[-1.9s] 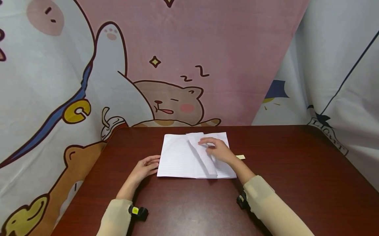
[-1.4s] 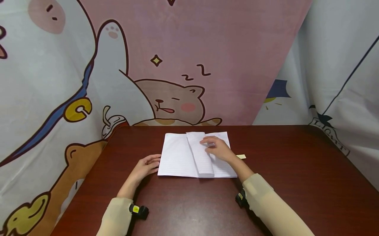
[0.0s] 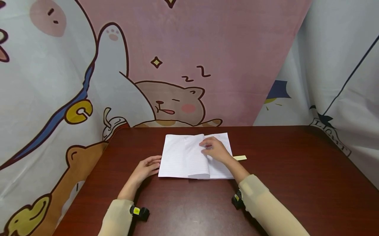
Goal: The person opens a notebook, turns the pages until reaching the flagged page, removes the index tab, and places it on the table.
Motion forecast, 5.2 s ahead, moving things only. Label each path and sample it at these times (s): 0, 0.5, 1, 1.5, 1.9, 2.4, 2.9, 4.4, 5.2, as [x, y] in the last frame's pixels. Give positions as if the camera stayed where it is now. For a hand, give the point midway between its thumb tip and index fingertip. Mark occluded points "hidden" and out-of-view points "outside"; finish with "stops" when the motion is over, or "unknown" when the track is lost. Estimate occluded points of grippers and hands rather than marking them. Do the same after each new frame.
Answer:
right hand: [205, 148] [203, 149] [203, 150] [201, 150] [199, 150] [196, 153] [195, 153] [202, 147] [209, 144]

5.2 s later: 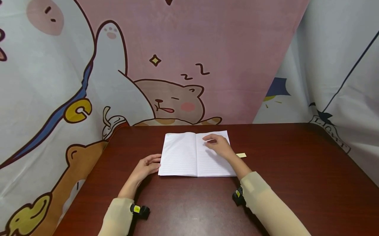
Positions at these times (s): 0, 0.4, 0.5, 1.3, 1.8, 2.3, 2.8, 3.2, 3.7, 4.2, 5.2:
right hand: [208, 142] [212, 141] [213, 140] [221, 137] [225, 136] [229, 135] [232, 135] [233, 137] [232, 138] [231, 135] [229, 136]

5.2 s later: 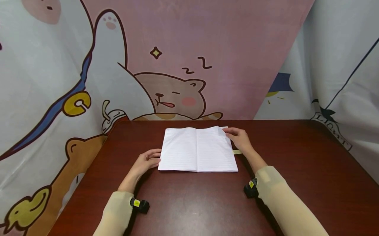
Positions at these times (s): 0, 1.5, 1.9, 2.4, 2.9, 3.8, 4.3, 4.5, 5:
right hand: [230, 131] [222, 135] [220, 137] [217, 138] [215, 139] [212, 139] stops

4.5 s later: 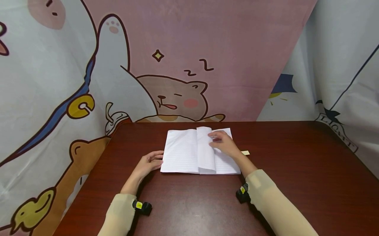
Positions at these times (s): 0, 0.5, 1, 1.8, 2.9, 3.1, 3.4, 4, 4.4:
right hand: [214, 140] [213, 141] [210, 142] [205, 143] [200, 147] [199, 148] [199, 150] [201, 147] [206, 142]

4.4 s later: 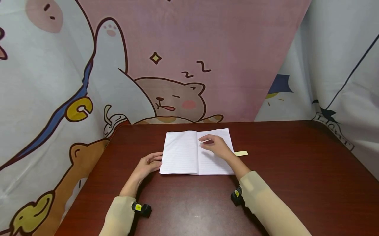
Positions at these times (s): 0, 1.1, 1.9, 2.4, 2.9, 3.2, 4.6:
right hand: [205, 143] [214, 139] [222, 135] [226, 133] [231, 133] [231, 135] [233, 139]

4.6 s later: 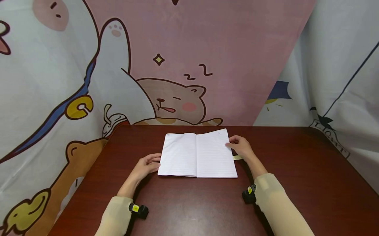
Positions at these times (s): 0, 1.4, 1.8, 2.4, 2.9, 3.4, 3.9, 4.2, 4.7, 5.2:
right hand: [232, 143] [232, 137] [224, 139] [221, 144] [218, 147] [214, 149] [211, 149] [209, 148] [206, 150] [203, 151]

